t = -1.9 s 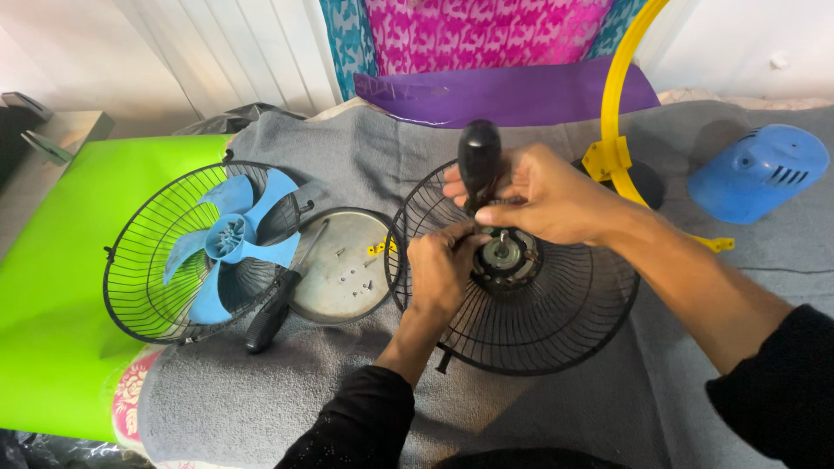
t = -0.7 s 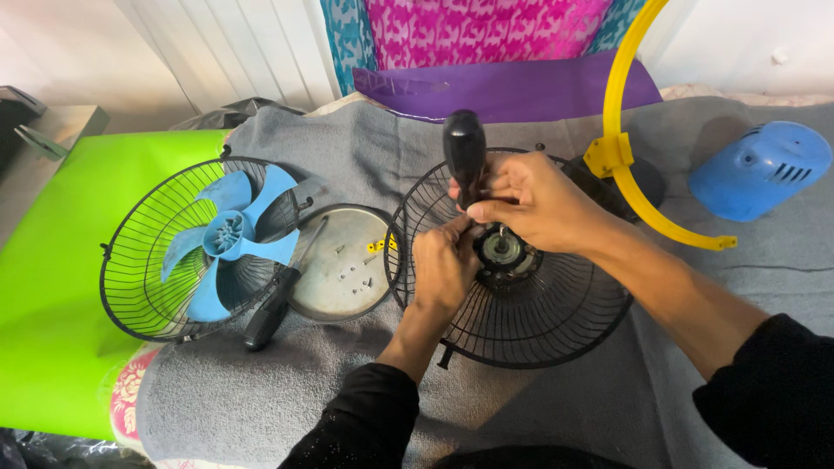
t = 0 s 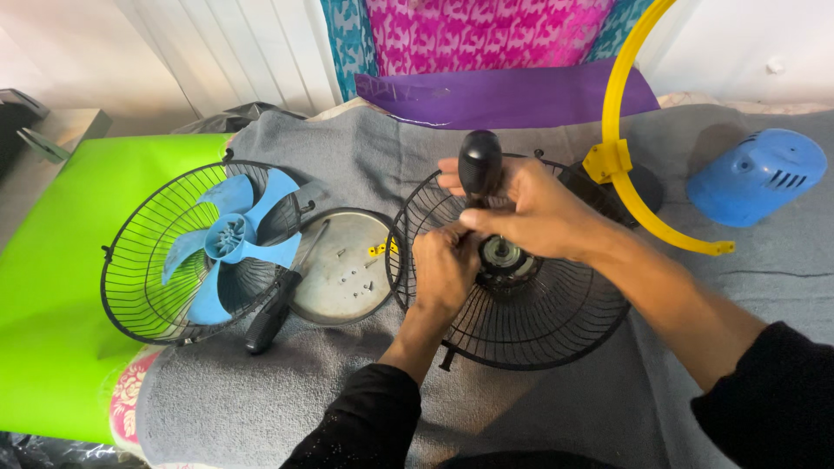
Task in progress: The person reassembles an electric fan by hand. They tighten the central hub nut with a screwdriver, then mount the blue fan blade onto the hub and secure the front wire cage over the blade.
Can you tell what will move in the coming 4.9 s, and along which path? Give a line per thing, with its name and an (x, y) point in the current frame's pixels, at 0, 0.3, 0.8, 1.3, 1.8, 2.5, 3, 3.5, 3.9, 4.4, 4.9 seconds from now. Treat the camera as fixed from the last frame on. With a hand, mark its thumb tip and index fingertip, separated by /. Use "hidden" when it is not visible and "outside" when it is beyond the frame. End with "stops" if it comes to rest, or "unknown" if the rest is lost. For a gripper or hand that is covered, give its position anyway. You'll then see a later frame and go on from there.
black-handled screwdriver: (478, 179) (474, 176) (485, 177) (483, 167) (498, 171) (475, 172) (497, 194) (481, 191) (472, 176) (487, 171) (489, 165)
right hand: (467, 221)/(450, 174) (462, 217)/(461, 190) (457, 223)/(473, 194) (470, 208)/(464, 185) (475, 215)/(485, 189) (461, 209)/(478, 194) (488, 235)/(463, 208) (468, 230)/(463, 196) (478, 212)/(466, 191) (465, 215)/(467, 158) (478, 204)/(494, 180)

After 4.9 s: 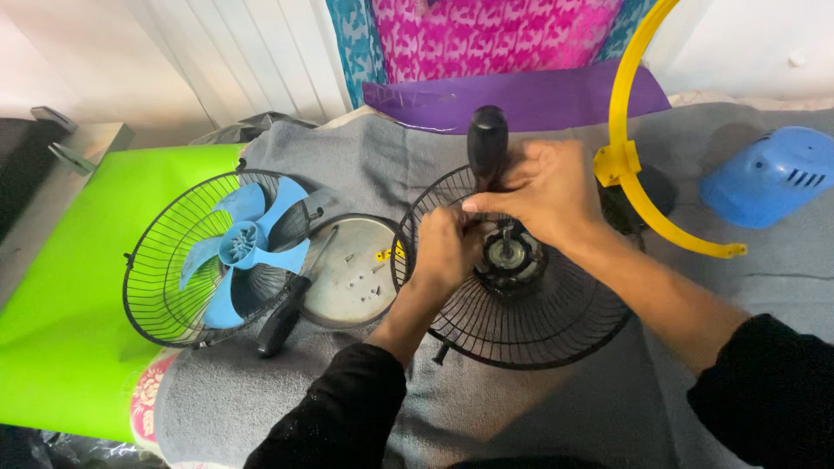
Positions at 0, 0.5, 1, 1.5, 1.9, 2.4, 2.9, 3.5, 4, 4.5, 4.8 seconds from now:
black-handled screwdriver: (487, 165) (490, 167) (476, 169) (474, 179) (467, 174) (497, 166) (471, 173) (595, 118) (568, 157) (554, 180) (578, 189)
left hand: (488, 226)/(489, 217) (492, 235)/(497, 228) (477, 229)/(479, 225) (480, 228)/(482, 223) (477, 228)/(476, 222) (494, 238)/(482, 228) (471, 236)/(476, 225) (495, 218)/(498, 198) (495, 214)/(503, 201) (513, 230)/(521, 213) (569, 252)/(552, 222)
right hand: (477, 205)/(493, 180) (499, 193)/(476, 160) (483, 201)/(460, 165) (463, 226)/(463, 185) (464, 211)/(457, 176) (468, 206)/(480, 169) (465, 215)/(484, 190) (550, 147)/(571, 138) (532, 196)/(556, 178) (527, 222)/(542, 200) (544, 221)/(560, 203)

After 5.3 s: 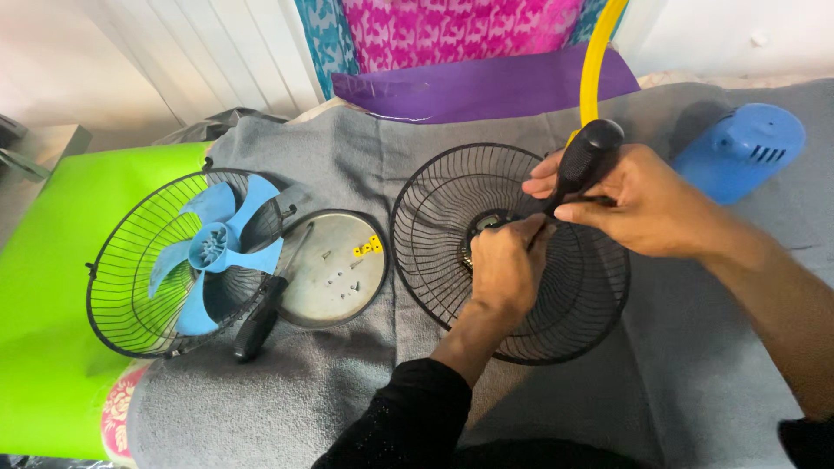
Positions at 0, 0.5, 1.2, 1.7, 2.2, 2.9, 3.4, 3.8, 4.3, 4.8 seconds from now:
black-handled screwdriver: (573, 177) (573, 174) (576, 177) (575, 190) (575, 185) (607, 157) (584, 136) (573, 148) (569, 153) (524, 152)
black rear wire cage with motor hub: (502, 248) (506, 247) (504, 245) (503, 246) (502, 244) (517, 240) (517, 240) (516, 239) (516, 239) (514, 232)
left hand: (550, 224)/(544, 223) (551, 230)/(547, 232) (536, 246)/(546, 233) (546, 238)/(547, 235) (538, 246)/(539, 241) (488, 227)/(481, 202) (490, 225)/(491, 203) (494, 226)/(497, 205) (493, 228)/(497, 207) (510, 195)/(510, 192)
right hand: (560, 216)/(538, 178) (548, 213)/(561, 180) (550, 222)/(556, 187) (553, 236)/(527, 206) (534, 221)/(554, 203) (554, 171)/(566, 166) (534, 149)/(554, 145) (521, 162)/(540, 160) (518, 166)/(538, 165) (498, 186)/(498, 160)

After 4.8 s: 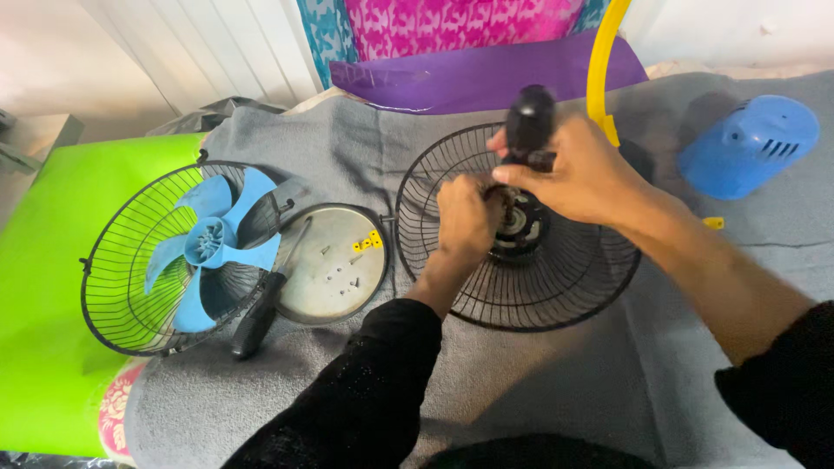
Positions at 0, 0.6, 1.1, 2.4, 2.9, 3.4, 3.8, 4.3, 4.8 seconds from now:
black-handled screwdriver: (524, 141) (518, 119) (533, 101) (532, 102) (526, 112) (536, 110) (542, 113) (673, 125) (689, 254)
left hand: (509, 185)/(509, 182) (486, 196)/(488, 167) (500, 207)/(498, 175) (514, 176)/(506, 183) (506, 178)/(504, 177) (502, 195)/(504, 179) (503, 187)/(505, 175) (493, 198)/(499, 167) (357, 187)/(355, 172)
right hand: (497, 175)/(496, 148) (500, 156)/(499, 135) (516, 135)/(517, 110) (505, 151)/(510, 118) (495, 159)/(505, 136) (497, 156)/(510, 135) (500, 151)/(515, 130) (628, 152)/(643, 150) (649, 244)/(681, 254)

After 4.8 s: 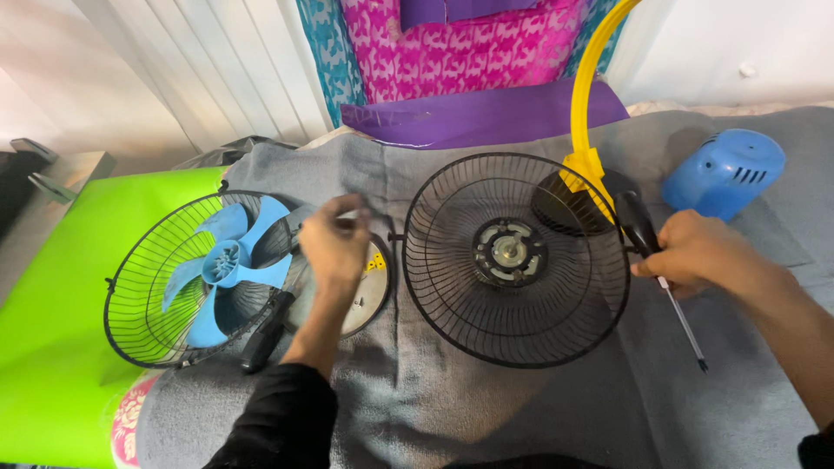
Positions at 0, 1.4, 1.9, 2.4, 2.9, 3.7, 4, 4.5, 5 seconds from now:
black-handled screwdriver: (658, 271) (656, 289) (642, 303) stops
blue fan blade: (225, 262) (232, 199) (382, 128) (502, 131) (479, 128) (514, 235) (512, 226) (510, 220) (508, 228)
left hand: (362, 216)/(361, 203) (271, 197)/(276, 184) (397, 181)/(419, 156) (441, 149)/(467, 149) (368, 158)/(396, 148) (497, 235)/(489, 254) (498, 217)/(484, 239) (499, 215)/(493, 223) (497, 223)/(494, 227)
right hand: (638, 269)/(668, 278) (634, 284)/(645, 289) (642, 266)/(633, 256) (590, 195)/(586, 171) (549, 147)/(517, 155) (537, 234)/(529, 244) (536, 224)/(528, 244) (535, 216)/(520, 237) (529, 226)/(524, 249)

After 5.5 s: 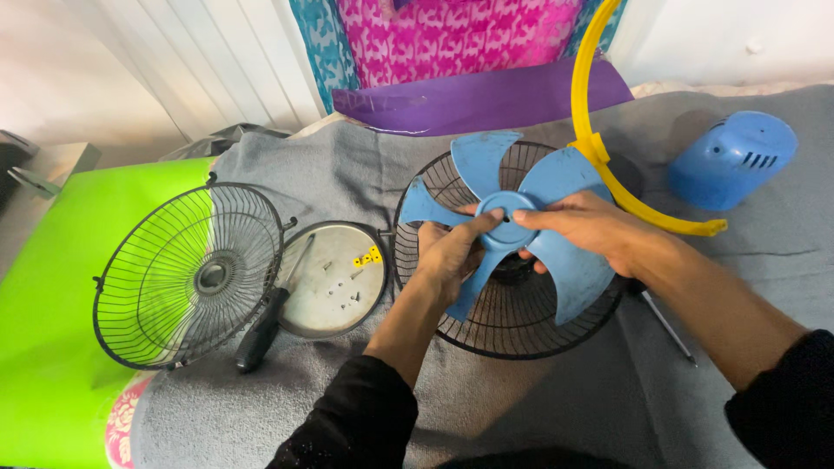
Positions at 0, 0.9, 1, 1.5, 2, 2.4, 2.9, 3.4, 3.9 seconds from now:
blue fan blade: (506, 221) (509, 230) stops
left hand: (499, 214)/(495, 216) (500, 221)/(488, 221) (501, 220)/(480, 233) (508, 253)/(480, 214) (516, 277)/(504, 222) (540, 296)/(485, 211) (505, 287)/(490, 198) (543, 292)/(473, 205) (500, 281)/(488, 195)
right hand: (517, 216)/(518, 239) (517, 231)/(514, 250) (520, 231)/(522, 255) (509, 253)/(502, 206) (510, 250)/(524, 222) (525, 269)/(490, 208) (509, 255)/(510, 208) (520, 248)/(516, 214) (513, 263)/(503, 205)

